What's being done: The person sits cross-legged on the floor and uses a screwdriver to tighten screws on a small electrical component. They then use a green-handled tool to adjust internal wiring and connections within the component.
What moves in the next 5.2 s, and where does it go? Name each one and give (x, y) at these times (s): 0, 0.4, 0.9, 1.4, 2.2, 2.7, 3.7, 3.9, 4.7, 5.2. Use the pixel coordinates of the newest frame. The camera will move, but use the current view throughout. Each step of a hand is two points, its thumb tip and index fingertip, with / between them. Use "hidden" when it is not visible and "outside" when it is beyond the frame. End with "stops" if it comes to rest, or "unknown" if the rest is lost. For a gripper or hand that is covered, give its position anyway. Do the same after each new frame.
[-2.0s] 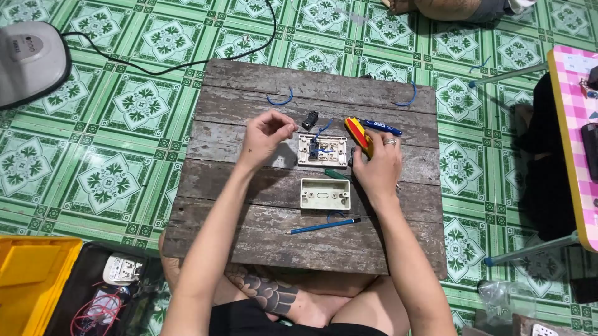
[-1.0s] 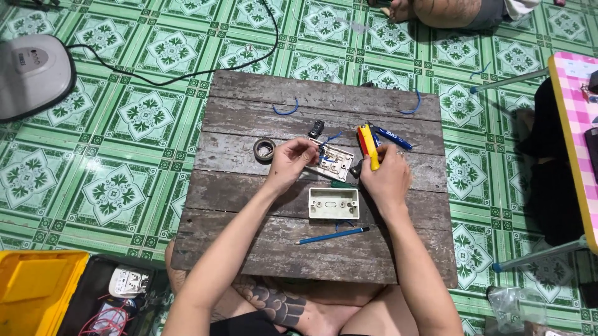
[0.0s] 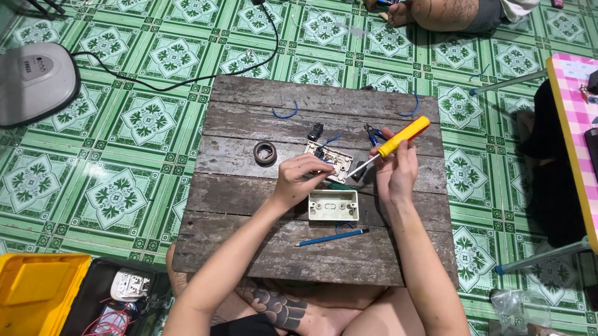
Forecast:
yellow and red screwdriver: (392, 144) (386, 145) (386, 145) (387, 146) (375, 150) (375, 152) (403, 146) (397, 148) (381, 156) (367, 155)
left hand: (332, 168)/(332, 170) (327, 161)/(330, 161) (325, 159)/(328, 160) (325, 158)/(328, 159) (318, 151)/(315, 146) (318, 151)/(310, 140) (312, 174)/(322, 145) (317, 177)/(323, 144) (323, 176)/(327, 142) (323, 174)/(325, 153)
right hand: (409, 141)/(403, 137) (397, 144)/(404, 134) (395, 143)/(405, 134) (392, 144)/(409, 133) (381, 149)/(385, 147) (376, 152)/(390, 141) (416, 139)/(432, 130) (403, 139)/(426, 128) (371, 152)/(417, 128) (341, 168)/(362, 135)

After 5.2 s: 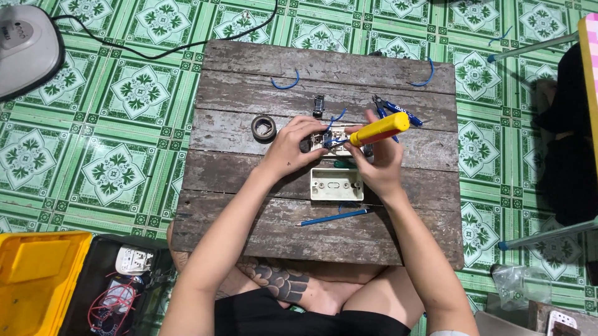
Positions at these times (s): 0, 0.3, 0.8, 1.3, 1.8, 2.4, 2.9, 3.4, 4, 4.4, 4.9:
yellow and red screwdriver: (372, 132) (367, 130) (365, 120) (341, 120) (359, 126) (357, 128) (356, 125) (349, 125) (352, 128) (356, 124) (351, 128)
right hand: (344, 145)/(367, 110) (337, 143)/(347, 130) (339, 142)/(342, 116) (332, 141)/(331, 133) (338, 145)/(340, 136) (338, 142)/(338, 136) (336, 141)/(337, 134) (331, 142)/(334, 137) stops

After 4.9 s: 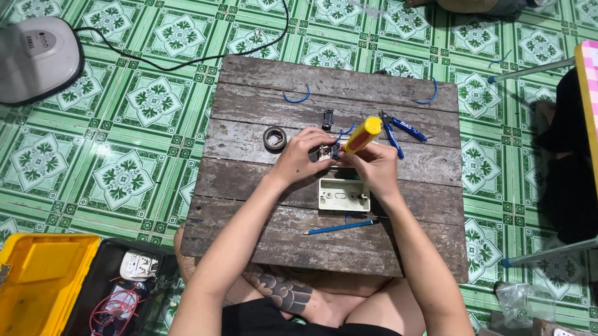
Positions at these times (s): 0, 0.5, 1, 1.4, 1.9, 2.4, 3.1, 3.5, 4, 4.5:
yellow and red screwdriver: (360, 138) (357, 132) (354, 130) (363, 136) (352, 129) (366, 136) (421, 109) (428, 122) (430, 123) (433, 121)
roll of black electrical tape: (275, 139) (275, 139) (275, 139) (275, 139) (275, 139) (275, 139) (275, 139) (275, 139) (281, 134) (301, 132)
left hand: (333, 161)/(335, 141) (332, 162)/(334, 143) (332, 160)/(334, 143) (331, 160)/(334, 142) (331, 161)/(334, 143) (331, 161)/(333, 141) (333, 159)/(333, 135) (334, 163)/(337, 135) (288, 141)/(275, 105) (287, 132)/(294, 129)
right hand: (343, 153)/(344, 150) (343, 151)/(342, 148) (339, 151)/(340, 147) (343, 152)/(344, 149) (340, 149)/(339, 144) (345, 151)/(344, 154) (393, 126)/(395, 113) (393, 126)/(413, 111) (408, 125)/(411, 114) (410, 124)/(411, 114)

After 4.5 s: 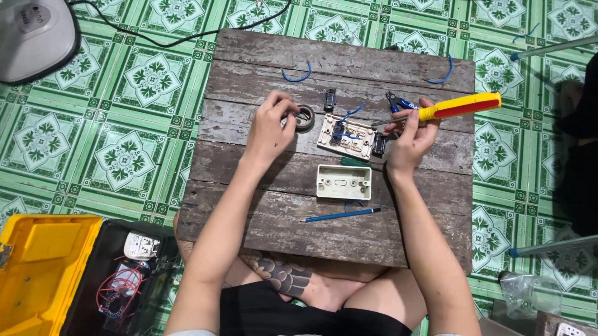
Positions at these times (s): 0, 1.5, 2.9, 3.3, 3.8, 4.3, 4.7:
yellow and red screwdriver: (445, 109) (447, 108) (379, 102) stops
left hand: (288, 117)/(296, 114) (299, 115)/(300, 114) (340, 142)/(338, 138) stops
right hand: (420, 111)/(422, 101) (421, 116)/(423, 106) (365, 137)/(359, 125) (342, 143)/(343, 142) (348, 126)/(350, 106) (341, 129)/(343, 127) (342, 127)/(344, 125)

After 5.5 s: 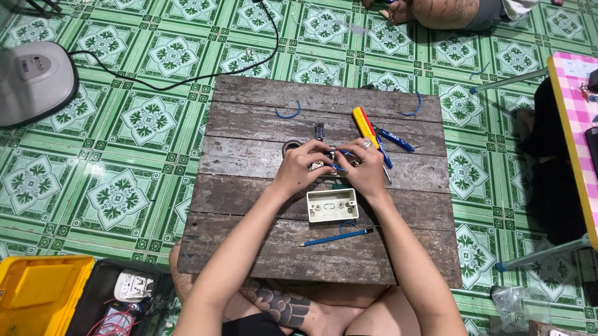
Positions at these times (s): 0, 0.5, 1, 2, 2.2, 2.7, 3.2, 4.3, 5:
white socket plate with blue wires: (334, 161) (334, 161) (333, 164) (331, 163) (332, 164) (332, 162) (328, 143) (338, 146) (338, 147)
small black switch module: (367, 174) (367, 174) (367, 174) (363, 165) (363, 163) (363, 162) (355, 152) (355, 149) (345, 152)
left hand: (332, 167)/(329, 163) (332, 167)/(330, 163) (329, 167)/(328, 159) (319, 168)/(323, 141) (319, 170)/(325, 133) (327, 178)/(326, 130) (330, 163)/(320, 132) (327, 168)/(327, 154) (328, 171)/(336, 156)
right hand: (337, 153)/(337, 149) (340, 154)/(342, 141) (390, 147)/(382, 132) (366, 180)/(362, 155) (364, 176)/(356, 156) (364, 171)/(354, 157) (348, 155)/(351, 146) (353, 154)/(359, 144) (347, 158)/(350, 148)

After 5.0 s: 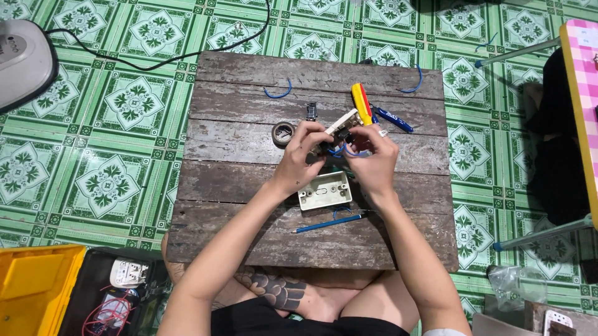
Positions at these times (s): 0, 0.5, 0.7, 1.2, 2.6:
white socket plate with blue wires: (335, 129) (334, 129) (334, 129) (332, 130) (331, 151)
small black switch module: (342, 135) (335, 138) (334, 141) (332, 141) (328, 147)
left hand: (324, 155)/(333, 139) (323, 154)/(332, 129) (322, 152)/(330, 125) (321, 152)/(331, 123) (323, 165)/(327, 131)
right hand: (344, 141)/(348, 131) (337, 145)/(341, 130) (337, 147)/(337, 137) (337, 143)/(338, 139) (335, 170)/(336, 151)

